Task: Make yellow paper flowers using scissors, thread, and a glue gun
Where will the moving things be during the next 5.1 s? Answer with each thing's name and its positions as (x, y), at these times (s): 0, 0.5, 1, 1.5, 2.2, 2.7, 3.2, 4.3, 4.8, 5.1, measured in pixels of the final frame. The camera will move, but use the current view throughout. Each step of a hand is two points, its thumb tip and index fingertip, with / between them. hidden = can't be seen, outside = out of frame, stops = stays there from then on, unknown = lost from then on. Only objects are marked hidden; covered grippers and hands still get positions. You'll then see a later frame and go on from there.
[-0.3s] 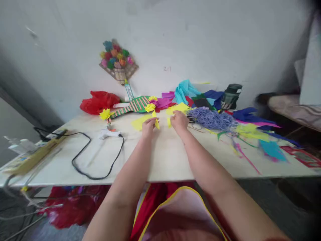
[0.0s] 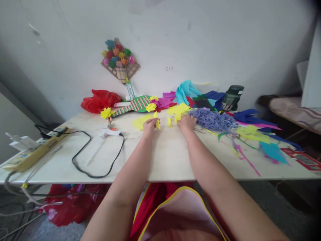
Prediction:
folded yellow paper strip: (178, 117) (175, 111) (163, 117) (162, 119) hidden hidden hidden hidden hidden hidden
folded yellow paper strip: (170, 122) (170, 122) (170, 122) (170, 122) hidden hidden (169, 123) (163, 118) (160, 115) (158, 116)
left hand: (157, 121)/(157, 119) (157, 119)/(157, 118) (153, 114)/(158, 117) (155, 118)/(158, 118) (157, 121)/(157, 121) (159, 121)/(157, 124) (156, 120)/(155, 123) (153, 119)/(153, 121) (155, 120)/(155, 122) (156, 120)/(156, 123)
right hand: (180, 120)/(182, 118) (181, 112)/(180, 112) (167, 118)/(167, 118) (165, 119)/(165, 119) (162, 121)/(162, 121) (162, 121)/(161, 123) (166, 116)/(165, 119) (168, 120)/(168, 121) (164, 118)/(166, 119) (163, 119)/(164, 120)

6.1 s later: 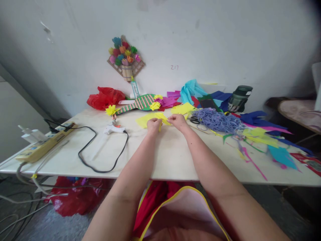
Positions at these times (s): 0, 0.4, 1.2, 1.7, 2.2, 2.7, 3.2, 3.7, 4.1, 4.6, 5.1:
left hand: (161, 120)/(162, 123) (161, 120)/(162, 122) (161, 119)/(162, 121) (161, 119)/(162, 122) (162, 118)/(161, 122) (165, 118)/(163, 123) (165, 118)/(165, 122) (165, 119)/(164, 118) (163, 119)/(158, 116) stops

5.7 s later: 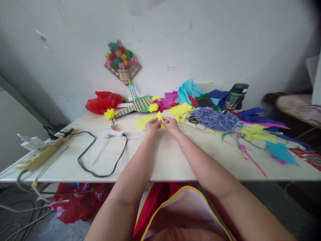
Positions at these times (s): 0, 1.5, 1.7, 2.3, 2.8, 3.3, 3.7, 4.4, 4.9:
folded yellow paper strip: (178, 118) (178, 118) (178, 118) (178, 118) (178, 118) (176, 118) (176, 115) (160, 118) hidden
right hand: (162, 122)/(160, 116) (162, 118)/(162, 123) (162, 117)/(162, 124) (158, 120)/(158, 125) (159, 121)/(159, 126) (175, 121)/(174, 119) (177, 120)/(176, 119) (163, 120)/(161, 118) (163, 121)/(160, 119)

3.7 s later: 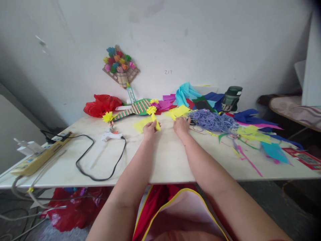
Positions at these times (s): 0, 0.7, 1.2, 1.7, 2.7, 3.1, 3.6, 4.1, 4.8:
folded yellow paper strip: (174, 117) (158, 121) hidden hidden hidden hidden hidden hidden hidden
right hand: (175, 122)/(174, 121) (162, 122)/(159, 120) (161, 123)/(159, 121) (163, 122)/(161, 122) (163, 123)/(161, 122) (161, 123)/(160, 123) (162, 122)/(160, 122) (160, 124)/(158, 122) (159, 122)/(157, 123)

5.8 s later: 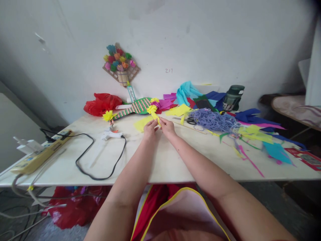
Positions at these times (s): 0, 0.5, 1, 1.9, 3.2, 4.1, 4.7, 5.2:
folded yellow paper strip: (182, 120) (182, 120) (182, 120) (180, 115) (161, 117) (163, 113) (164, 111) (161, 110)
right hand: (160, 121)/(158, 117) (159, 121)/(157, 117) (159, 121)/(157, 118) (175, 118)/(174, 117) (162, 120)/(163, 119) (162, 118)/(162, 118) (163, 114)/(164, 119) (162, 115)/(163, 121)

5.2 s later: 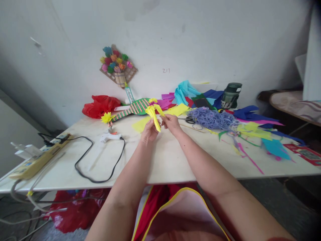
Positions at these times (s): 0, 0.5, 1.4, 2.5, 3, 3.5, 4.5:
folded yellow paper strip: (160, 110) (165, 114) (157, 117) hidden hidden hidden hidden
left hand: (154, 118)/(156, 119) (156, 119)/(157, 121) (159, 119)/(157, 121) (159, 119)/(158, 119) (159, 120)/(158, 119) (159, 121)/(159, 119) (162, 121)/(158, 120)
right hand: (160, 115)/(162, 121) (164, 119)/(164, 123) (160, 122)/(159, 120) (161, 121)/(161, 124) (163, 121)/(163, 124) stops

